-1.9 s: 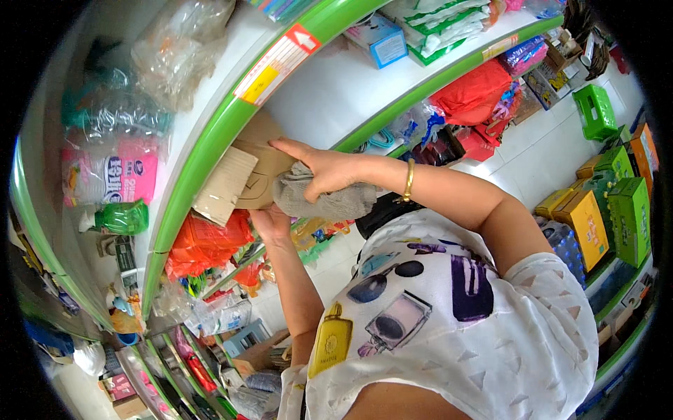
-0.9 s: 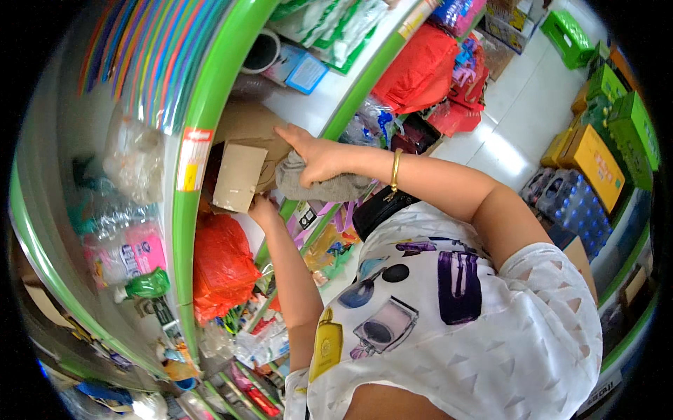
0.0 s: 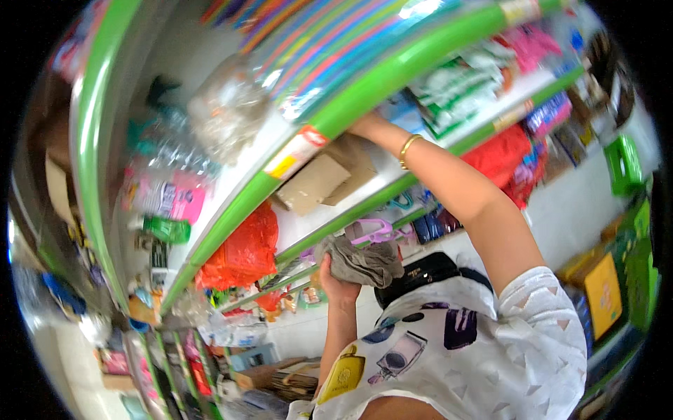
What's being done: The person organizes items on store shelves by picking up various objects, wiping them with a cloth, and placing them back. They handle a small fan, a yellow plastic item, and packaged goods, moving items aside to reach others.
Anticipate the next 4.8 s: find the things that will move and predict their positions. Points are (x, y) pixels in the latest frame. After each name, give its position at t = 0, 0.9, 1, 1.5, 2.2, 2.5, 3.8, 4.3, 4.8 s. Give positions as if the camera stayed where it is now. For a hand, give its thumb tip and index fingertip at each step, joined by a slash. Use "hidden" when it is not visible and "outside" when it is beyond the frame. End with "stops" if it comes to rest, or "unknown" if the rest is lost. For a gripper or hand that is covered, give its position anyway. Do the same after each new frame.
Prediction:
gray cleaning cloth: (361, 260) (360, 249) (358, 247) (355, 257) (318, 302) (319, 300) (289, 305) (291, 301) (295, 286)
packaged clear pink spray bottle with yellow label: hidden (379, 128) (376, 126) (429, 160) (246, 257) (214, 279) (193, 72) (189, 84) (198, 76)
left hand: (325, 252)/(339, 237) (326, 244)/(335, 230) (326, 243)/(336, 230) (323, 254)/(332, 239) (286, 310)/(292, 258) (291, 308)/(295, 265) (265, 312)/(265, 274) (268, 308)/(268, 276) (272, 290)/(270, 262)
right hand: (329, 104)/(320, 88) (375, 106)/(373, 101) (379, 119)/(379, 113) (454, 138)/(451, 119) (253, 255)/(246, 225) (226, 259)/(188, 205) (188, 45)/(194, 39) (187, 70)/(197, 57) (184, 147)/(167, 133)

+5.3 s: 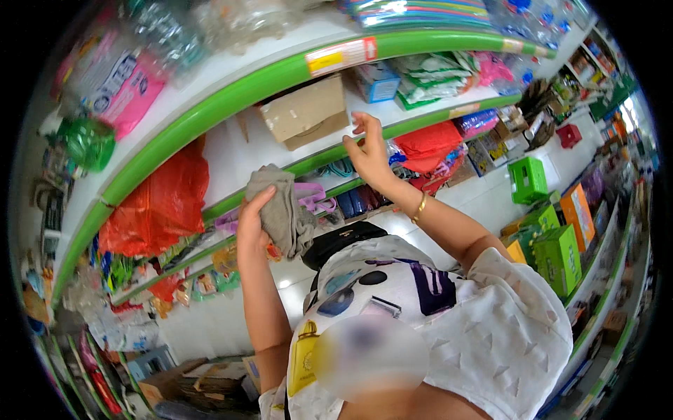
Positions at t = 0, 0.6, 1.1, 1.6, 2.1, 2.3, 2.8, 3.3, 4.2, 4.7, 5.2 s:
small brown cardboard box: (307, 111) (318, 104) (331, 97) stops
gray cleaning cloth: (282, 210) (301, 168) (317, 181) (267, 227) (258, 128) (277, 116) (236, 137) (217, 187) (214, 164) (218, 199) (214, 228)
knotted red plastic bag of goods: (160, 204) (160, 204) (160, 204) (160, 204) (160, 204) (160, 204) (160, 204) (155, 215) (151, 221) (151, 221) (153, 213)
left hand: (266, 188)/(269, 177) (298, 138)/(299, 135) (307, 157)/(293, 150) (237, 221)/(244, 208) (208, 300)/(213, 290) (216, 307)/(221, 299) (207, 285)/(212, 277) (191, 210)/(155, 233) (170, 212)/(150, 223) (161, 249)/(147, 249) (138, 241)/(127, 233)
right hand: (344, 141)/(354, 114) (337, 132)/(355, 104) (363, 159)/(366, 128) (286, 262)/(275, 203) (252, 135)/(264, 101) (254, 112)/(265, 91) (217, 145)/(204, 128) (244, 183)/(220, 192) (217, 170)/(214, 164) (227, 199)/(208, 187) (210, 230)/(191, 188)

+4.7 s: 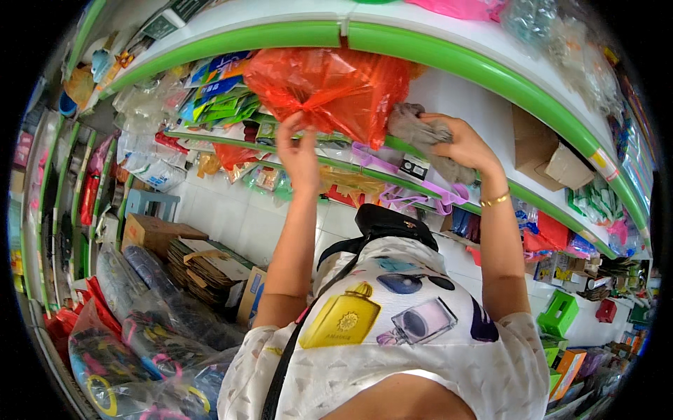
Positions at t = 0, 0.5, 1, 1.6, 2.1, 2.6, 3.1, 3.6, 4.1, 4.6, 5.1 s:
gray cleaning cloth: (426, 140) (378, 159) (380, 158) (365, 170) (389, 155) (470, 176) (493, 199) (485, 213) (480, 173) (464, 174) (473, 213)
knotted red plastic bag of goods: (329, 92) (330, 87) (347, 83) (347, 91) (334, 88) (402, 110) (471, 123) (464, 123) (460, 120) (453, 106) (472, 120)
left hand: (317, 126)/(296, 112) (290, 97)/(277, 80) (310, 87)/(283, 73) (280, 80)/(295, 79) (285, 64)/(302, 63) (336, 92)/(356, 92) (412, 81)/(413, 83) (395, 84)/(390, 71) (429, 95)/(416, 65) (427, 121)/(402, 76) (413, 118)/(388, 77)
right hand: (436, 149)/(422, 121) (400, 158)/(408, 106) (406, 150)/(409, 108) (382, 144)/(401, 120) (376, 115)/(393, 123) (463, 139)/(472, 147) (510, 163)/(511, 164) (503, 176)/(515, 166) (506, 146)/(509, 150) (481, 140)/(502, 142) (486, 180)/(477, 175)

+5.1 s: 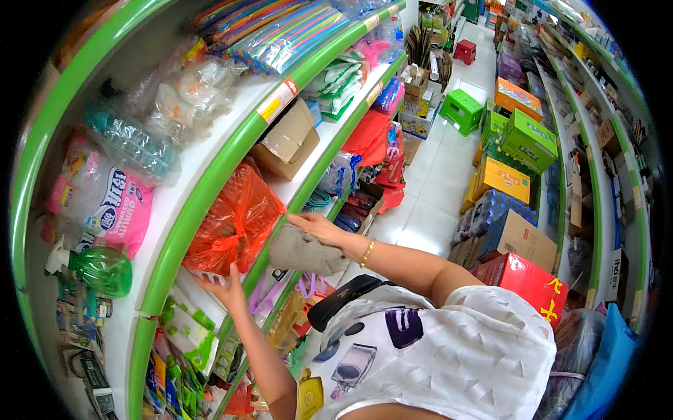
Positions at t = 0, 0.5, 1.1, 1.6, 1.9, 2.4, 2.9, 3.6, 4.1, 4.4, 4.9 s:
gray cleaning cloth: (305, 250) (308, 290) (204, 306) (204, 257) (195, 271) stops
green and white dishcloth packet: (189, 331) (189, 331) (189, 331) (189, 331) (189, 331) (198, 311) (200, 318) (236, 325) (247, 307) (245, 311) (237, 305)
green and white dishcloth packet: (195, 317) (195, 317) (195, 317) (195, 317) (195, 317) (198, 331) (202, 343) (235, 347) stops
left hand: (230, 266)/(194, 273) (257, 338)/(241, 335) (274, 380)/(270, 375) (244, 374)/(237, 371) (208, 361)/(196, 365) (205, 351)/(200, 350) (217, 371)/(216, 365) (224, 354)/(230, 338) (232, 362)/(234, 348) (230, 362)/(232, 348) (219, 359)/(223, 343)
right hand: (290, 218)/(289, 219) (309, 268)/(295, 277) (208, 309)/(183, 294) (187, 259)/(178, 248) (192, 307)/(181, 290) (196, 307)/(200, 295) (204, 299)/(205, 292) (254, 308)/(251, 307) (272, 293)/(266, 290) (270, 298)/(263, 296) (259, 289)/(251, 287)

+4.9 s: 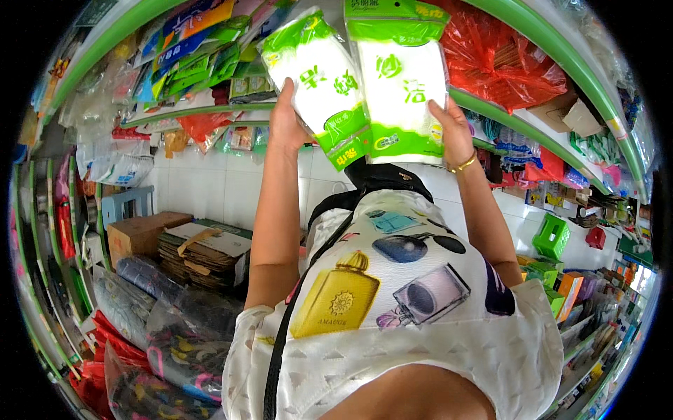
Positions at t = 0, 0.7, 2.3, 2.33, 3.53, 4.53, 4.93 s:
green and white dishcloth packet: (402, 81) (383, 105) (373, 98) (365, 97) (321, 94) (272, 108) (258, 96)
green and white dishcloth packet: (319, 89) (291, 94) (250, 135) (245, 135) (259, 113) (254, 150) (253, 164)
left hand: (290, 79)/(312, 74) (306, 112)/(295, 98) (217, 136)/(225, 115) (214, 137)/(223, 116) (245, 95)/(260, 84) (244, 104)/(260, 90) (231, 93)/(248, 78)
right hand: (430, 104)/(423, 90) (410, 97)/(402, 94) (412, 101)/(403, 77) (407, 99)/(398, 76) (371, 81)/(359, 64) (309, 156)/(310, 108) (313, 146)/(315, 110)

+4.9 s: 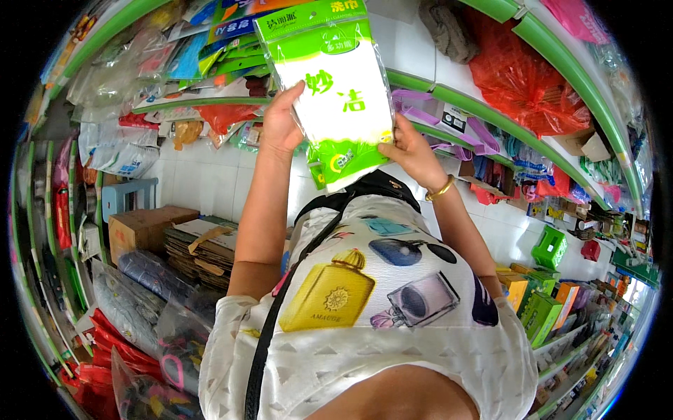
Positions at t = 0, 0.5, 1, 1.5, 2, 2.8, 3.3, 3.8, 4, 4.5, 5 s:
gray cleaning cloth: (450, 29) (450, 29) (450, 29) (433, 16) (437, 16) (437, 16) (429, 24) (357, 8) (345, 32) (415, 41) (369, 36)
green and white dishcloth packet: (331, 92) (329, 97) (282, 110) (244, 193) (250, 202) (241, 175) (242, 192) (251, 164) (251, 160) (234, 179) (241, 168)
green and white dishcloth packet: (314, 163) (301, 171) hidden hidden hidden hidden hidden hidden hidden hidden hidden
left hand: (300, 84)/(315, 72) (291, 77)/(311, 67) (266, 124)/(259, 111) (235, 207)/(235, 200) (242, 216)/(243, 207) (228, 191)/(228, 183) (230, 205)/(234, 195) (238, 174)/(244, 167) (234, 171)/(243, 162) (219, 191)/(223, 181) (221, 185)/(225, 170)
right hand: (379, 151)/(380, 115) (368, 159)/(374, 124) (363, 106)/(360, 87) (435, 36)/(451, 11) (393, 11)/(396, 1) (381, 18)/(386, 6) (426, 28)/(436, 10) (354, 46)/(348, 24) (373, 65)/(352, 45) (442, 51)/(426, 30) (394, 34)/(409, 23)

